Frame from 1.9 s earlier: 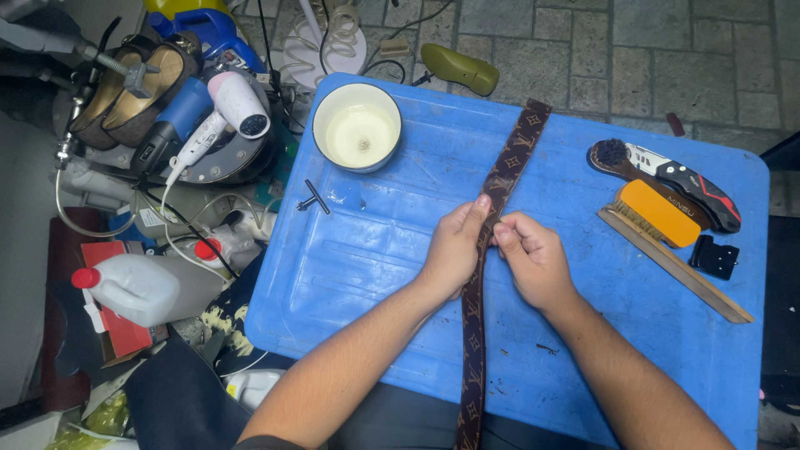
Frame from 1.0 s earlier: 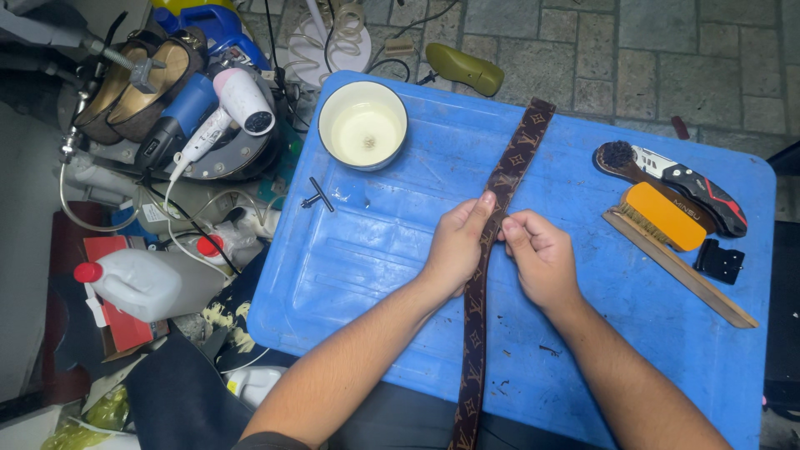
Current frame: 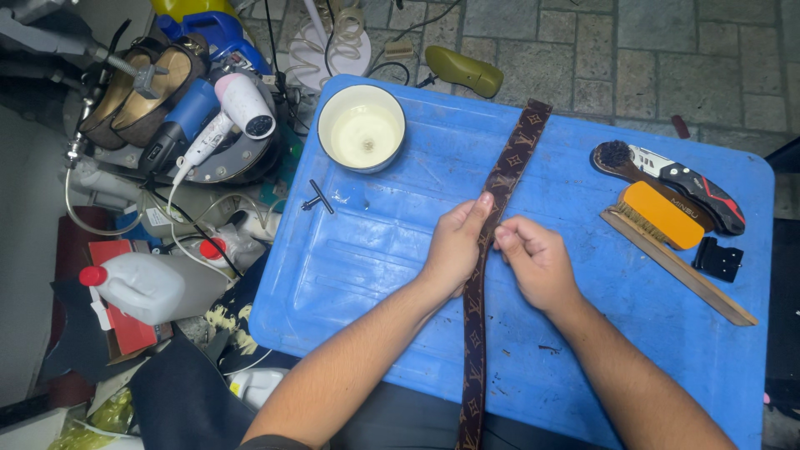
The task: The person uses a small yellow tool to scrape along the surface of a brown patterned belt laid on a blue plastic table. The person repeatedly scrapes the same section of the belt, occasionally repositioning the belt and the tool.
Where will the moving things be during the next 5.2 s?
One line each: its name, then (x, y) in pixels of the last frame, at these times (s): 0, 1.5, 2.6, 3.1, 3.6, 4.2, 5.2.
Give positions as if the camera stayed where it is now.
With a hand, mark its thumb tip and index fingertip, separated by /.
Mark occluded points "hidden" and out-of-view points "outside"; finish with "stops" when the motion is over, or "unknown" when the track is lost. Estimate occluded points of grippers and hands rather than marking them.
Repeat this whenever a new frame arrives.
left hand: (485, 195)/(503, 212) (483, 194)/(500, 215) (476, 212)/(494, 235) stops

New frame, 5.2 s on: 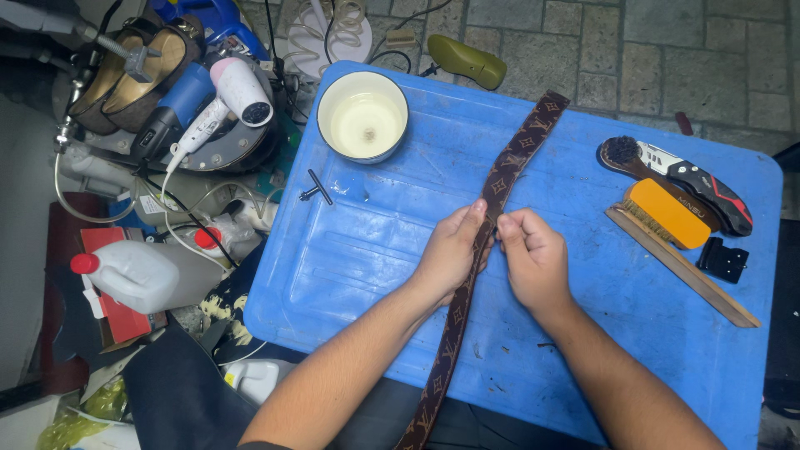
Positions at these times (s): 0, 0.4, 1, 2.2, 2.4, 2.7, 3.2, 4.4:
small yellow blade tool: (498, 225) (492, 230) (503, 215) (496, 222) (493, 230) (496, 224) (500, 238) (517, 229)
left hand: (482, 200)/(497, 225) (479, 200)/(495, 224) (482, 201)/(498, 224) (480, 199)/(495, 223) (480, 199)/(494, 223) (479, 198)/(493, 224) (480, 201)/(497, 219) (470, 190)/(472, 187)
right hand: (503, 219)/(496, 234) (500, 225)/(492, 236) (510, 211)/(502, 225) (501, 218)/(495, 231) (496, 228)/(487, 237) (501, 219)/(494, 231) (494, 229)/(488, 239) (505, 233)/(509, 222)

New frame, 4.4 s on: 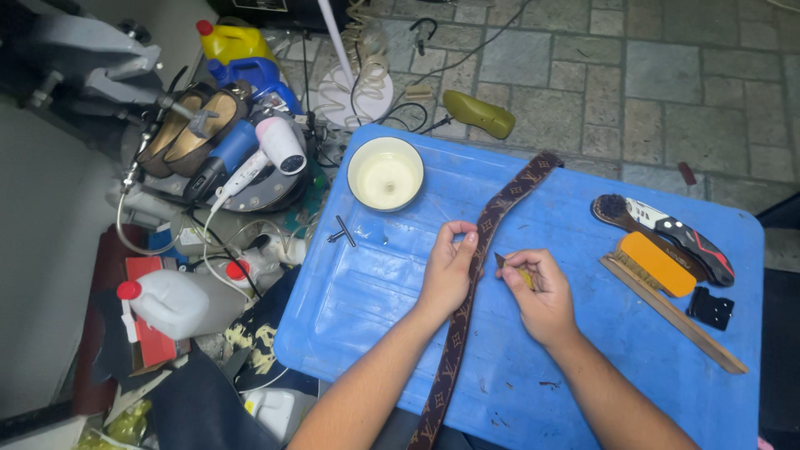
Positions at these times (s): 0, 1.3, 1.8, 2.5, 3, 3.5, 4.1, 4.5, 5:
brown patterned belt: (468, 297) (476, 313) (477, 311) (479, 313) (479, 312) (479, 312) (488, 309) (482, 312) (479, 311)
small yellow blade tool: (518, 271) (512, 281) (510, 279) (518, 271) (521, 272) (525, 271) (536, 265) (524, 257) (528, 264)
left hand: (474, 234)/(476, 232) (476, 235)/(477, 229) (474, 235)/(477, 231) (477, 238)/(475, 233) (481, 241)/(477, 235) (481, 239)/(477, 236) (494, 267)/(488, 238) (497, 248)/(498, 238) (494, 245)/(492, 246)
right hand: (507, 274)/(510, 264) (494, 275)/(498, 273) (493, 272)/(498, 273) (499, 260)/(504, 259) (502, 259)/(509, 261) (507, 259)/(509, 255) (533, 277)/(541, 263) (523, 265)/(525, 246) (517, 263)/(522, 255)

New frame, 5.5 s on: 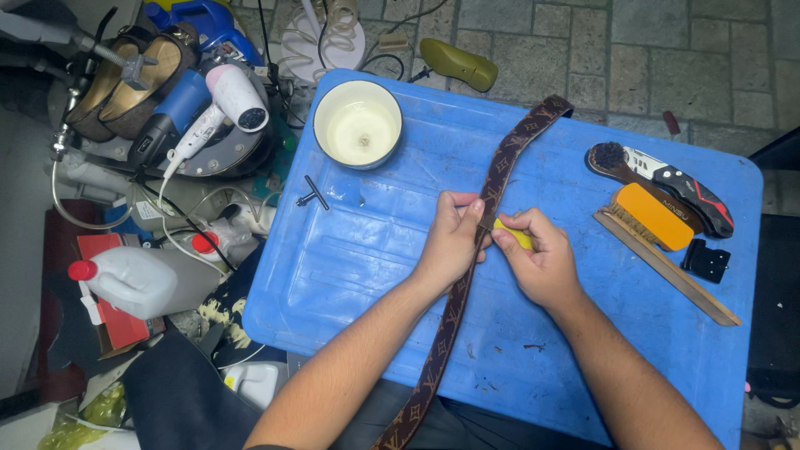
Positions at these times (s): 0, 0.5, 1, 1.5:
right hand: (499, 234)/(503, 226) (499, 229)/(504, 226) (497, 227)/(502, 222) (503, 216)/(508, 211)

